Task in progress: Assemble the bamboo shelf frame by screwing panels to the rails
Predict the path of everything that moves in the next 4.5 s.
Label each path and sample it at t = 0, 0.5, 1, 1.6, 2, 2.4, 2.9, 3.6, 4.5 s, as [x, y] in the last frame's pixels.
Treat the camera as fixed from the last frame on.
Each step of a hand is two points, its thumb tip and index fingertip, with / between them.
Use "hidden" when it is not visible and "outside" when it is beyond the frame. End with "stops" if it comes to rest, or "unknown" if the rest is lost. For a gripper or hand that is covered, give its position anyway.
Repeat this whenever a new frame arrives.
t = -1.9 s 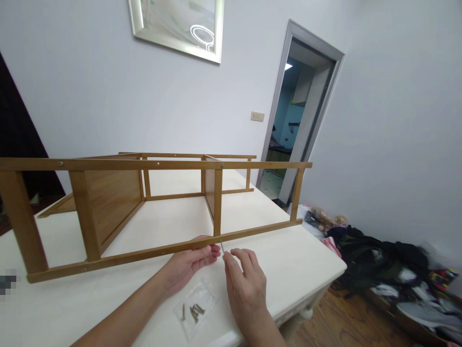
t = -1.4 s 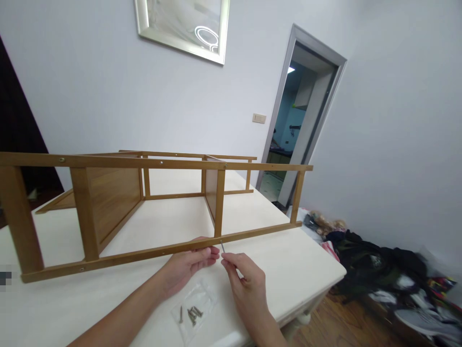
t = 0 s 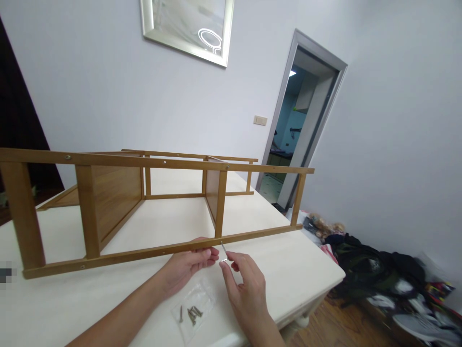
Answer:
left hand: [212, 251]/[215, 246] [211, 246]/[216, 246] [204, 235]/[211, 241] [195, 233]/[215, 243] stops
right hand: [227, 264]/[226, 255] [225, 259]/[224, 260] [226, 260]/[224, 258] [226, 259]/[224, 263] [231, 254]/[227, 262] [234, 258]/[232, 261] [231, 260]/[231, 260] [226, 255]/[226, 259] [227, 264]/[223, 257]

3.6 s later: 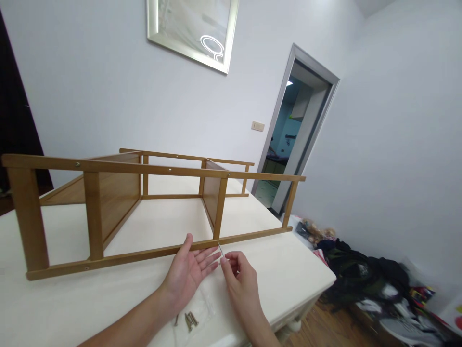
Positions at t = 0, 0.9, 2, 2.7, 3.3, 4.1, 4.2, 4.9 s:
right hand: [223, 256]/[223, 261] [224, 265]/[220, 259] [224, 259]/[220, 264] [223, 254]/[219, 264] [223, 253]/[221, 257] [225, 249]/[224, 250] [225, 249]/[224, 252] [224, 256]/[220, 266]

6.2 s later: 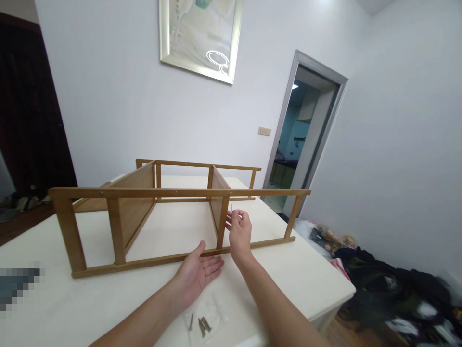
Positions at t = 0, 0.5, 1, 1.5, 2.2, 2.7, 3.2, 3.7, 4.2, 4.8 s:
small silver hex key: [232, 209] [230, 212] [239, 230] [238, 236] [253, 239] [251, 224] [248, 223] [246, 222] [244, 220] [248, 221]
bamboo shelf frame: [217, 210] [216, 212] [219, 219] [221, 225] [225, 224] [229, 218] stops
left hand: [207, 240]/[215, 252] [206, 244]/[206, 244] [199, 266]/[198, 270] [202, 276]/[200, 280] [225, 252]/[230, 254] [237, 218]/[232, 207] [238, 214]/[233, 207] stops
right hand: [235, 207]/[233, 212] [235, 210]/[232, 215] [240, 230]/[237, 234] [240, 249]/[235, 244] [261, 250]/[253, 254] [264, 221]/[254, 231] [261, 222]/[252, 232] [254, 225]/[245, 236] [250, 227]/[248, 241] [259, 217]/[255, 229]

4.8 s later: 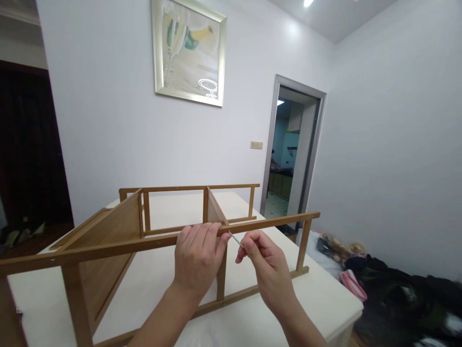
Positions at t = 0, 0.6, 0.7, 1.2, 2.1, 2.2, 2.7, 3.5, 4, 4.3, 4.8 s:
small silver hex key: [236, 240] [235, 241] [235, 239] [231, 237] [231, 237] [232, 236] [230, 237] [231, 236] [230, 236] [229, 234] [235, 242]
right hand: [245, 235]/[244, 248] [241, 238]/[238, 248] [243, 237]/[240, 247] [240, 244]/[233, 256] [242, 260]/[227, 244] [242, 259]/[228, 245] [235, 265]/[220, 252] [237, 266]/[223, 255] [235, 260]/[227, 263] [239, 245]/[230, 241] [247, 244]/[244, 242]

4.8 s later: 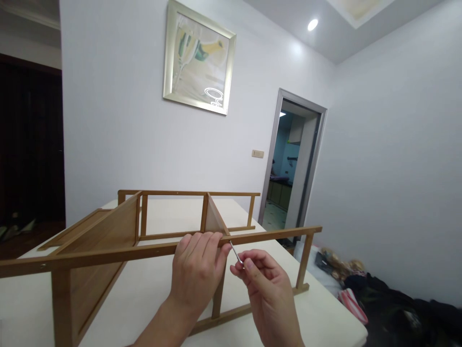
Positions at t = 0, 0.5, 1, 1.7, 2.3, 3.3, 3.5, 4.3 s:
small silver hex key: [237, 255] [234, 258] [225, 261] [231, 251] [231, 257] [236, 250] [234, 251] [236, 257]
bamboo shelf frame: [214, 246] [219, 248] [217, 249] [224, 250] [230, 249] [228, 246] stops
left hand: [225, 242]/[224, 237] [225, 244]/[224, 237] [227, 263]/[225, 241] [230, 263]/[237, 258] [225, 265]/[234, 257] [234, 264]/[246, 257] [232, 268]/[247, 256] [240, 262]/[237, 251]
right hand: [249, 259]/[246, 255] [253, 259]/[242, 261] [232, 241]/[222, 246] [222, 274]/[225, 248] [232, 272]/[245, 246] [228, 273]/[232, 244] [229, 272]/[232, 243] [227, 277]/[232, 245]

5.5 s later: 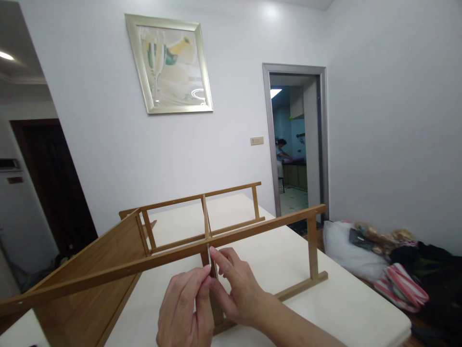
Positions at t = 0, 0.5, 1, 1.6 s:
left hand: [205, 275]/[211, 269] [199, 278]/[211, 268] [201, 277]/[211, 269] [200, 265]/[213, 262]

